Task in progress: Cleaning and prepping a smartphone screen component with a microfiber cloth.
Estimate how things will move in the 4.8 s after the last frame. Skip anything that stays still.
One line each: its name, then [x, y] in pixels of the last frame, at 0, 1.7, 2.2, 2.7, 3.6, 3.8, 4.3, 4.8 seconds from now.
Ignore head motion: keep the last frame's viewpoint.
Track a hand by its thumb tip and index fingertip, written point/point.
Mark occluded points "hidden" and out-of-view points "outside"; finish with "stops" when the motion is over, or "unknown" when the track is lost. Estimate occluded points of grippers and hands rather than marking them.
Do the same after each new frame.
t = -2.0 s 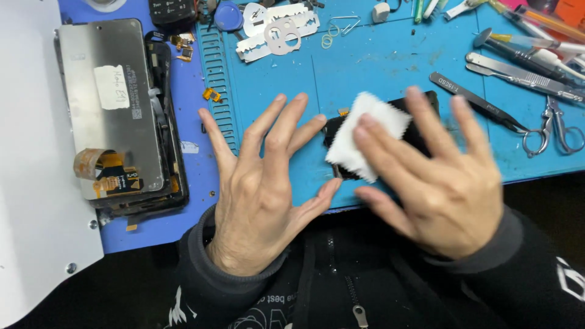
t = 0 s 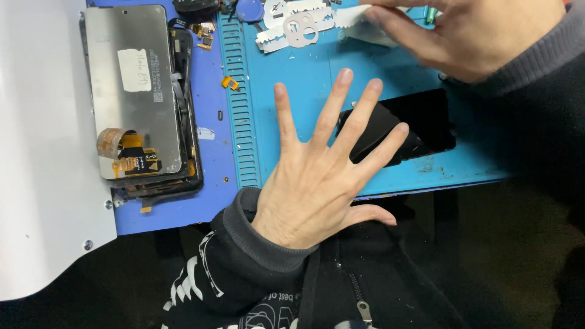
white microfiber cloth: [367, 26] hidden hidden [558, 55] [423, 138] [424, 131] [413, 93] [414, 107]
cracked black smartphone screen: [398, 128] [407, 127] [406, 126] [416, 125] [408, 113] [403, 105] [400, 99] [413, 101]
left hand: [395, 227]/[405, 131] [400, 221]/[403, 141] [398, 223]/[405, 144] [406, 205]/[386, 95] [399, 185]/[383, 83] [395, 182]/[382, 83] [387, 181]/[384, 78] [397, 186]/[383, 78]

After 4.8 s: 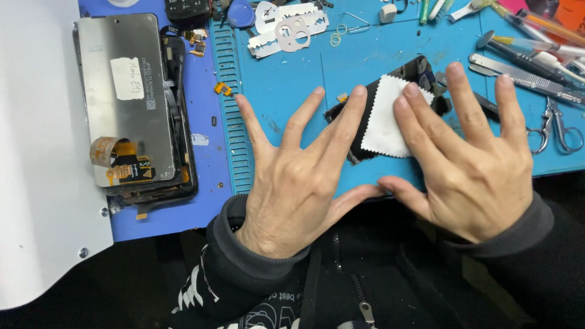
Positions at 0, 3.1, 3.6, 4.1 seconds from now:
white microfiber cloth: [393, 116] outside stops
cracked black smartphone screen: [388, 110] [394, 147] [397, 156] [391, 155]
metal scalpel: [536, 81] [536, 81] [536, 81] [522, 94]
left hand: [381, 192]/[356, 90] [444, 205]/[458, 155] [422, 197]/[444, 130] [416, 174]/[449, 129]

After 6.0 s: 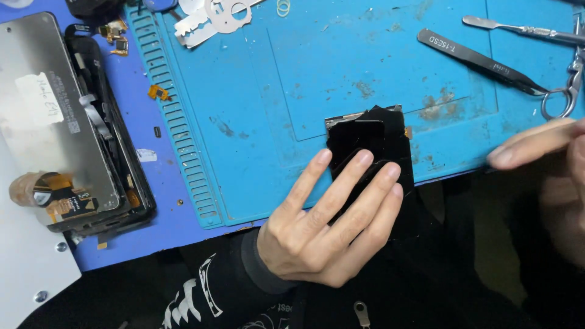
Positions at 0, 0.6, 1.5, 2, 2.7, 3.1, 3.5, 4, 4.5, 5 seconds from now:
cracked black smartphone screen: [373, 181] [401, 181] [326, 207] [330, 189] [326, 186] [324, 186] [327, 188] stops
metal scalpel: hidden [515, 122] [475, 106] [437, 93] [431, 91] [425, 92] [432, 92] [438, 89] [443, 89] [440, 85]
left hand: [383, 209]/[393, 189] [358, 213]/[372, 196] [318, 171]/[341, 115] [325, 166]/[343, 126] [323, 162]/[337, 121] [323, 163]/[334, 122] [326, 162]/[340, 120] [321, 162]/[336, 120] [324, 164]/[339, 122] [326, 168]/[339, 121]
right hand: outside/[521, 145] [438, 173]/[487, 149] [534, 69]/[499, 53] [444, 94]/[450, 80] [434, 92]/[440, 83] [434, 97]/[438, 86] [440, 92]/[448, 77] [438, 91]/[449, 87] [442, 89]/[451, 81] [436, 90]/[445, 80]

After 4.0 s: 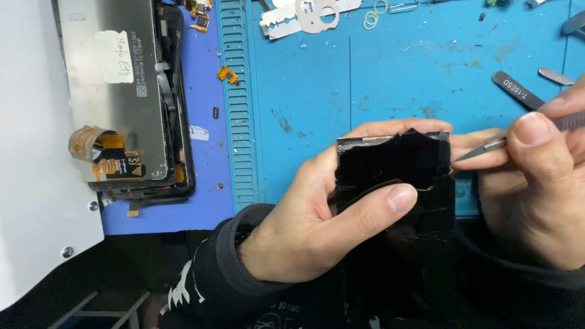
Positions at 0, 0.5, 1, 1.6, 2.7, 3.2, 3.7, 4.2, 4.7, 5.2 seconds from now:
cracked black smartphone screen: [398, 224] [400, 227] [402, 229] [402, 233] [403, 234] [401, 234] [400, 229] [398, 229] [411, 228] [416, 227]
metal scalpel: [542, 129] [548, 130] [552, 126] [555, 126] [555, 129] [555, 128] [552, 125] [552, 126] [563, 128] [564, 128]
left hand: [404, 195]/[423, 144] [408, 199]/[427, 147] [410, 204]/[427, 146] [412, 205]/[428, 151] [413, 208]/[426, 152] [414, 204]/[428, 149] [417, 203]/[433, 147] [411, 202]/[428, 152] [426, 209]/[438, 153] [419, 199]/[433, 156]
right hand: [529, 127]/[539, 124] [536, 127]/[544, 118] [532, 127]/[542, 117] [538, 121]/[539, 120] [540, 120]/[528, 111] [530, 130]/[545, 123] [525, 125]/[543, 123] [519, 129]/[539, 128] [544, 116]/[549, 120] [542, 122]/[546, 126]

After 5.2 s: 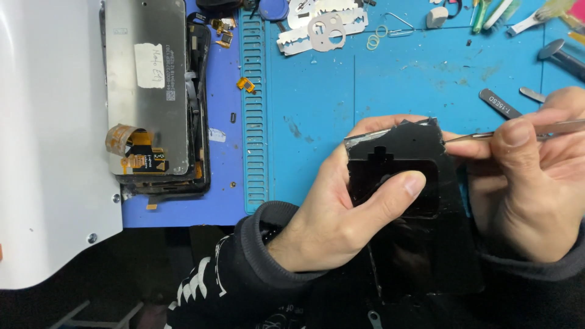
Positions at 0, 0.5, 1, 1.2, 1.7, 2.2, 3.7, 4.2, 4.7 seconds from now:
cracked black smartphone screen: [413, 210] [411, 211] [410, 217] [405, 219] [406, 212] [397, 216] [389, 220] [387, 210] [394, 215]
metal scalpel: [535, 130] [543, 130] [544, 132] [542, 134] [541, 131] [543, 139] [555, 146] outside [456, 138]
left hand: [415, 183]/[426, 149] [420, 189]/[426, 142] [420, 192]/[422, 140] [415, 188]/[419, 141] [420, 191]/[421, 144] [409, 183]/[417, 144] [401, 193]/[406, 144] [399, 185]/[393, 133] [411, 181]/[409, 119]
right hand: [515, 124]/[521, 129] [528, 131]/[526, 148] [519, 119]/[532, 131] [516, 120]/[528, 129] [509, 127]/[526, 137] [518, 132]/[532, 126] [547, 134]/[529, 149] [493, 121]/[468, 106] [454, 146]/[448, 134]

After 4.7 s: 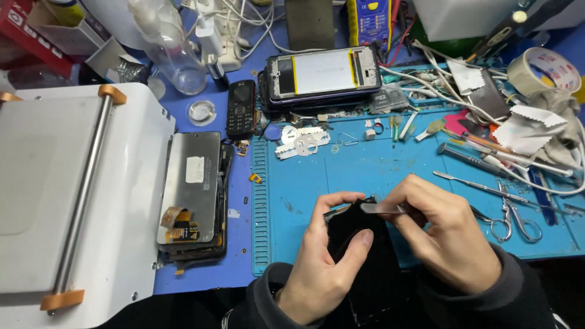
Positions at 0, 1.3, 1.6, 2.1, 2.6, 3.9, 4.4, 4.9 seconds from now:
cracked black smartphone screen: [366, 260] [359, 259] [359, 256] [359, 258] [359, 257] [360, 251] stops
metal scalpel: [393, 209] [401, 200] [402, 205] [491, 192] [451, 193] [438, 219] stops
left hand: [369, 234]/[360, 199] [354, 229]/[354, 197] [354, 227]/[354, 195] [352, 228]/[354, 197] [355, 230]/[360, 205] stops
right hand: [395, 215]/[387, 207] [399, 205]/[401, 194] [394, 199]/[412, 202] [461, 179]/[437, 175] [447, 200]/[445, 192] [421, 209]/[433, 220] stops

